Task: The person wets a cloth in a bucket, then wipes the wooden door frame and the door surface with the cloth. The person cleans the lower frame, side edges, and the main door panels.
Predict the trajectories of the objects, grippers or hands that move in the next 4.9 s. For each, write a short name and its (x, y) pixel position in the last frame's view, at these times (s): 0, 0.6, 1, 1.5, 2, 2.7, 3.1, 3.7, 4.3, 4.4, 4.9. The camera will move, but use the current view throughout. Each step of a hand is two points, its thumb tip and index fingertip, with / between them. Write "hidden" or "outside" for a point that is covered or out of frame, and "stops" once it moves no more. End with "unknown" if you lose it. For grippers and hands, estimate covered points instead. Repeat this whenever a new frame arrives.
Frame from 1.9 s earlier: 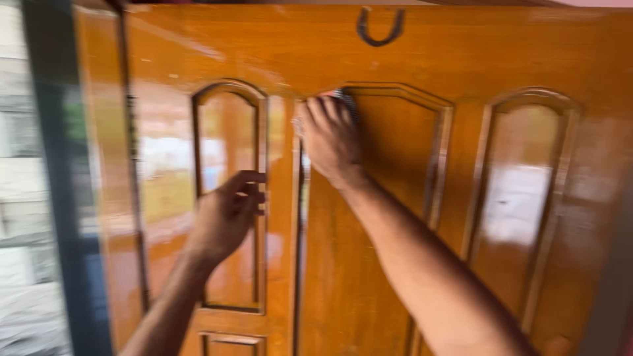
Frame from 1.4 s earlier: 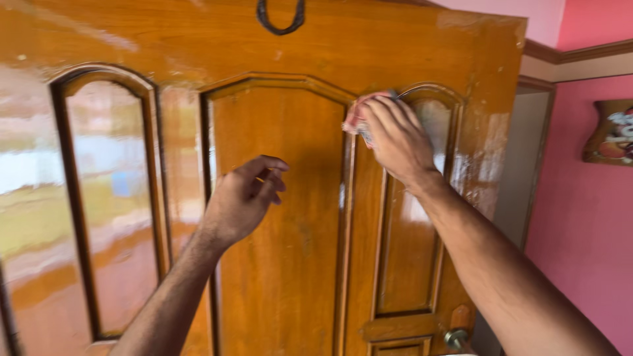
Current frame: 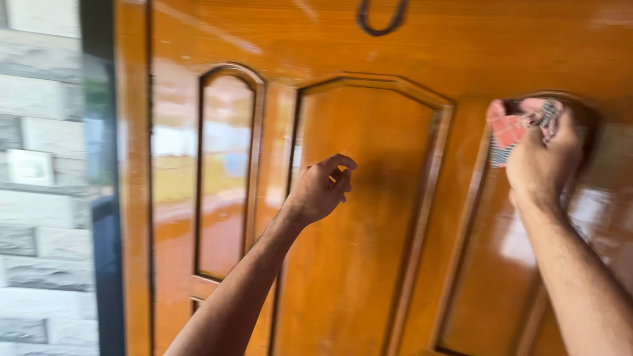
red checked cloth with a dark border: (519, 126) (256, 77) (243, 72) (258, 90) (267, 164) (252, 183) (262, 83) (231, 118) (214, 291) (214, 296) (284, 343)
left hand: (346, 176)/(351, 169) (185, 130)/(195, 126) (169, 133)/(180, 130) (164, 132)/(175, 127) (160, 167)/(172, 162) (181, 216)/(192, 210) (162, 165)/(173, 161) (162, 179)/(173, 175) (189, 257)/(197, 252) (190, 272)/(196, 267) (188, 330)/(196, 324)
right hand: (529, 125)/(520, 112) (256, 78)/(262, 69) (232, 95)/(231, 88) (265, 84)/(265, 80) (267, 178)/(259, 163) (249, 196)/(239, 187) (265, 91)/(255, 77) (215, 149)/(208, 146) (197, 321)/(192, 306) (198, 327)/(194, 309) outside

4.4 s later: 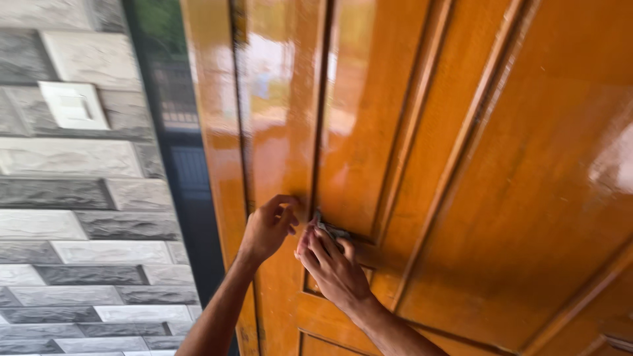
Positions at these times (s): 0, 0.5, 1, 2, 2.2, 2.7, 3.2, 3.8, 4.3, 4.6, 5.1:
red checked cloth with a dark border: (320, 231) (389, 269) (387, 266) (323, 248) (340, 256) (391, 292) (428, 277) (406, 313) (397, 306) (446, 276) outside
left hand: (292, 208)/(295, 203) (300, 264)/(303, 256) (305, 302)/(306, 295) (245, 297)/(249, 293) (290, 292)/(296, 283) (378, 273)/(371, 266) (438, 293)/(433, 286) (355, 281)/(387, 296) (380, 286)/(394, 283) (431, 241)/(432, 235) (444, 131)/(440, 122)
right hand: (309, 260)/(306, 245) (392, 298)/(378, 284) (390, 294)/(380, 276) (320, 266)/(316, 255) (337, 266)/(339, 264) (420, 268)/(391, 273) (470, 269)/(436, 284) (406, 289)/(394, 288) (430, 277)/(433, 255) (481, 255)/(445, 235) (630, 10)/outside

